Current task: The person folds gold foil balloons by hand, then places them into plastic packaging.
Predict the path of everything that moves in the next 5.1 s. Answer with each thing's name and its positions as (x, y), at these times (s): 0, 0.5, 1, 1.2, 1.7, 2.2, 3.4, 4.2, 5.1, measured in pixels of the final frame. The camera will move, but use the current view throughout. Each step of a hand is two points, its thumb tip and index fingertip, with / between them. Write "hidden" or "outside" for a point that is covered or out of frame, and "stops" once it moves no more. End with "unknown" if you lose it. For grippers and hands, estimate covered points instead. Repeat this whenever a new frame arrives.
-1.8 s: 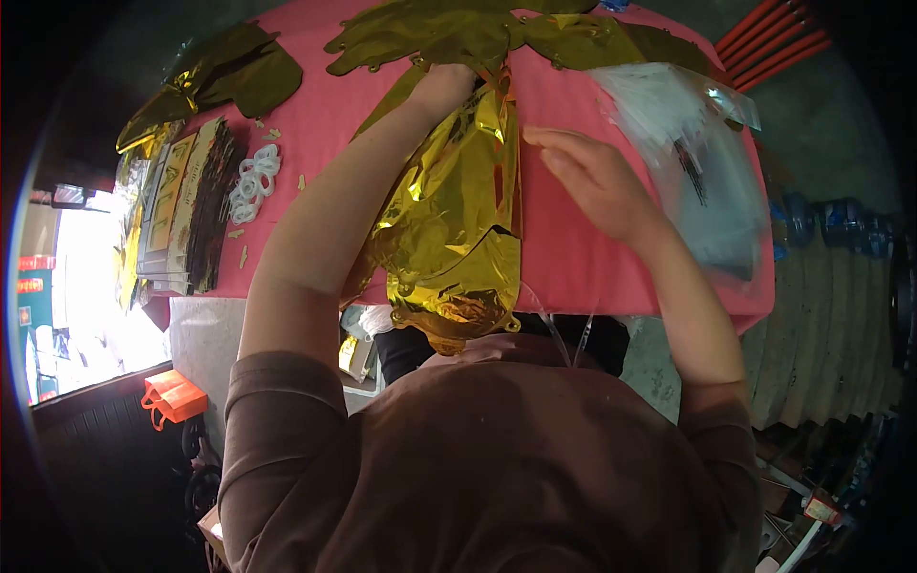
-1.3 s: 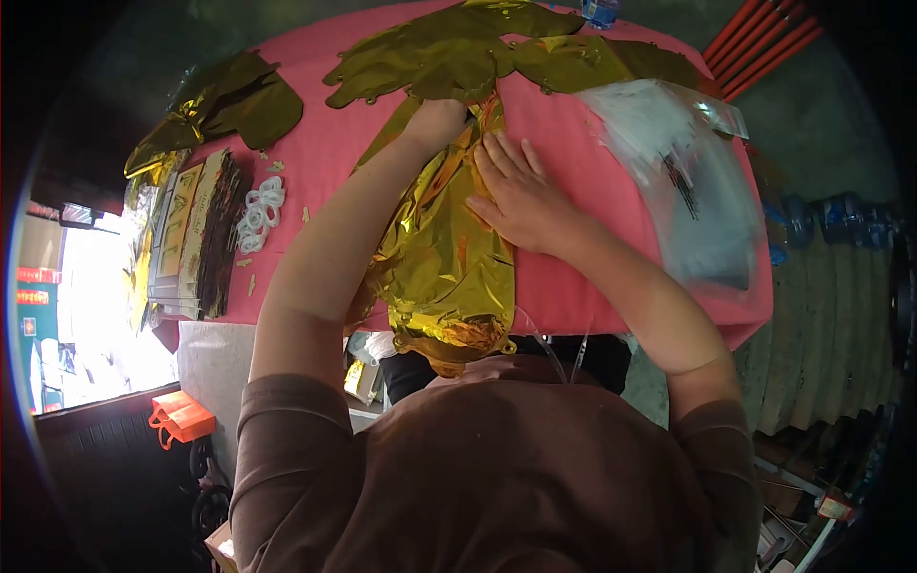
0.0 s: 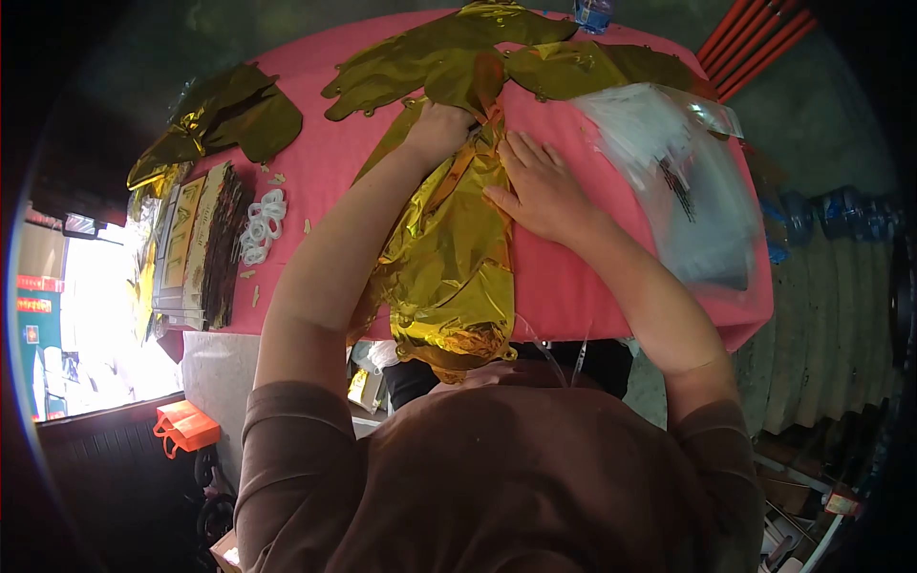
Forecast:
gold foil balloon: (453, 229) (453, 228) (454, 230) (454, 231) (453, 233) (451, 218) (430, 220) (424, 228) (445, 234)
left hand: (465, 132)/(469, 124) (480, 131)/(479, 121) (478, 129)/(470, 124) (480, 128)/(478, 122) (476, 133)/(466, 130) (447, 66)/(452, 54) (376, 160)/(356, 144) (339, 265)/(331, 249) (429, 238)/(418, 239)
right hand: (491, 188)/(508, 137) (490, 176)/(510, 127) (501, 175)/(508, 132) (498, 199)/(507, 150) (476, 223)/(487, 167) (475, 227)/(488, 170) (473, 231)/(480, 169) unknown

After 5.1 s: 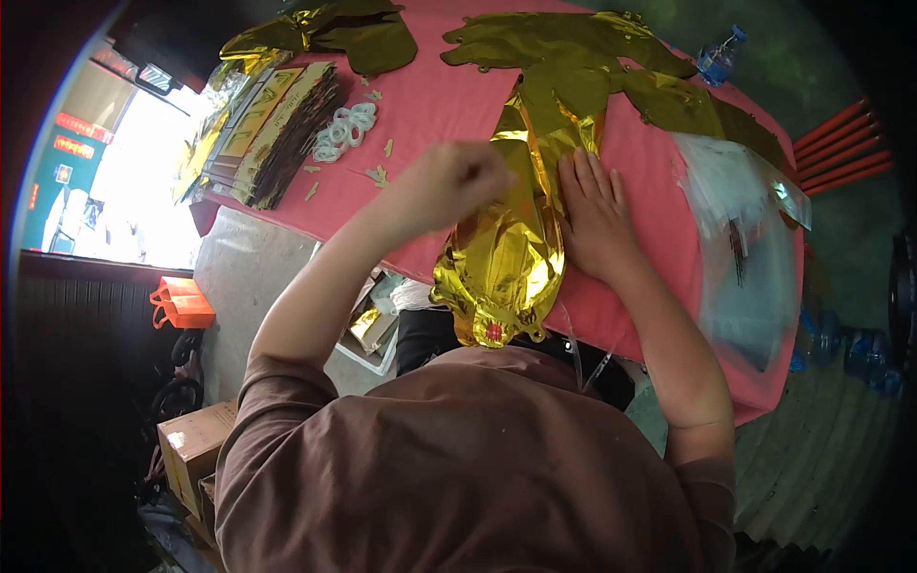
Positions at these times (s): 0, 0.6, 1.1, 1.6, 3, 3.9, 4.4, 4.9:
left hand: (511, 194)/(497, 194) (522, 193)/(524, 133) (475, 276)/(487, 215) (508, 163)/(515, 136) (529, 163)/(535, 120) stops
right hand: (566, 212)/(570, 157) (545, 212)/(556, 157) unknown

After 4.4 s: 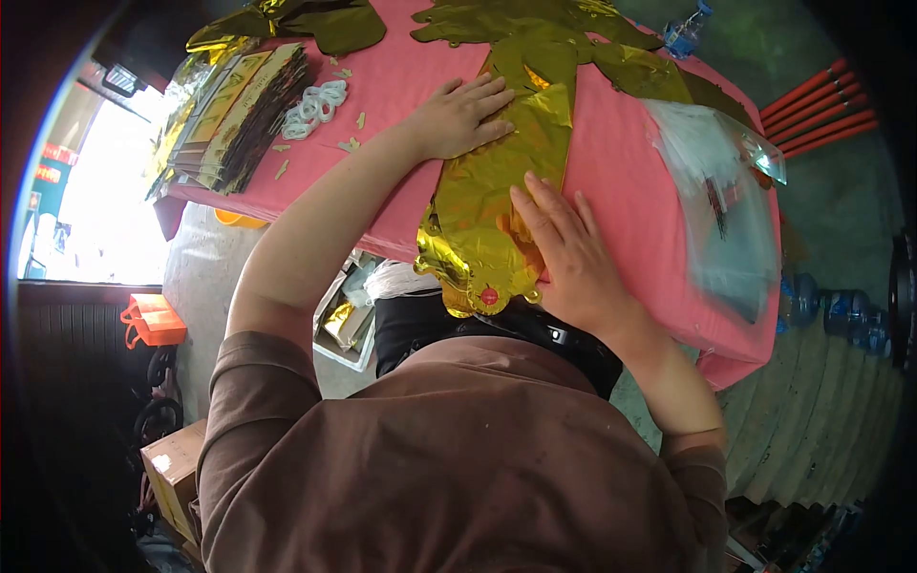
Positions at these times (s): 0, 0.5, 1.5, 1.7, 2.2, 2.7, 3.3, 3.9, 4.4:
gold foil balloon: (509, 169) (511, 153) (544, 114) (528, 110) (527, 114) (527, 111) (522, 105) stops
left hand: (506, 131)/(507, 90) (504, 127)/(508, 88) (493, 143)/(471, 149) (501, 128)/(475, 138) (486, 116)/(473, 113) (523, 196)/(542, 149) (526, 194)/(536, 146) (453, 122)/(462, 102) (462, 129)/(479, 112)
right hand: (535, 265)/(520, 192) (539, 217)/(517, 194) (576, 119)/(558, 132) (578, 121)/(565, 125) (565, 142)/(570, 121) (562, 143)/(569, 119) (535, 151)/(538, 118) unknown

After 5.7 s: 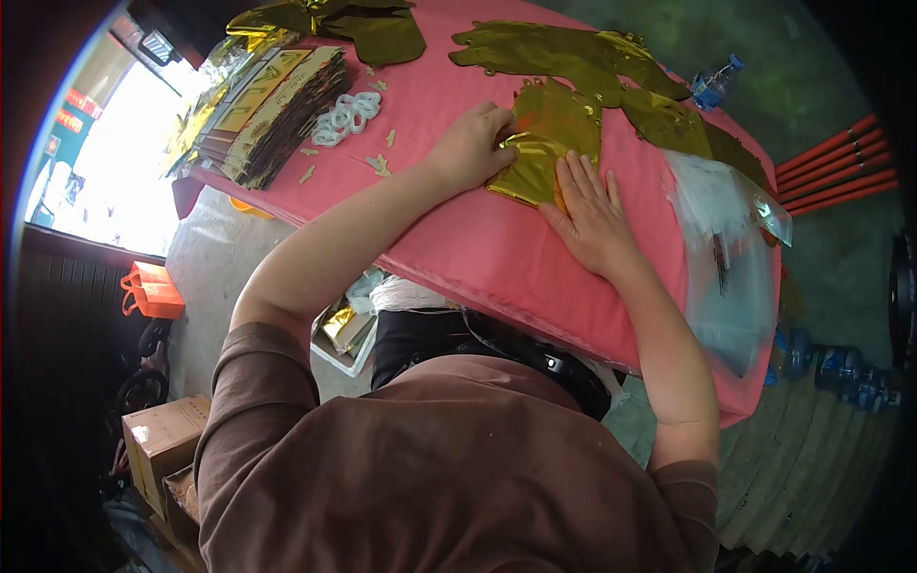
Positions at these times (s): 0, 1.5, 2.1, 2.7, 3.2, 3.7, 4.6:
gold foil balloon: (547, 145) (547, 145) (550, 145) (549, 147) (549, 145) (551, 159) (553, 203)
left hand: (513, 152)/(509, 128) (508, 158)/(508, 130) (510, 156)/(509, 138) (513, 136)/(492, 108) (530, 119)/(509, 111) (532, 123)/(530, 123) (520, 175)/(511, 174)

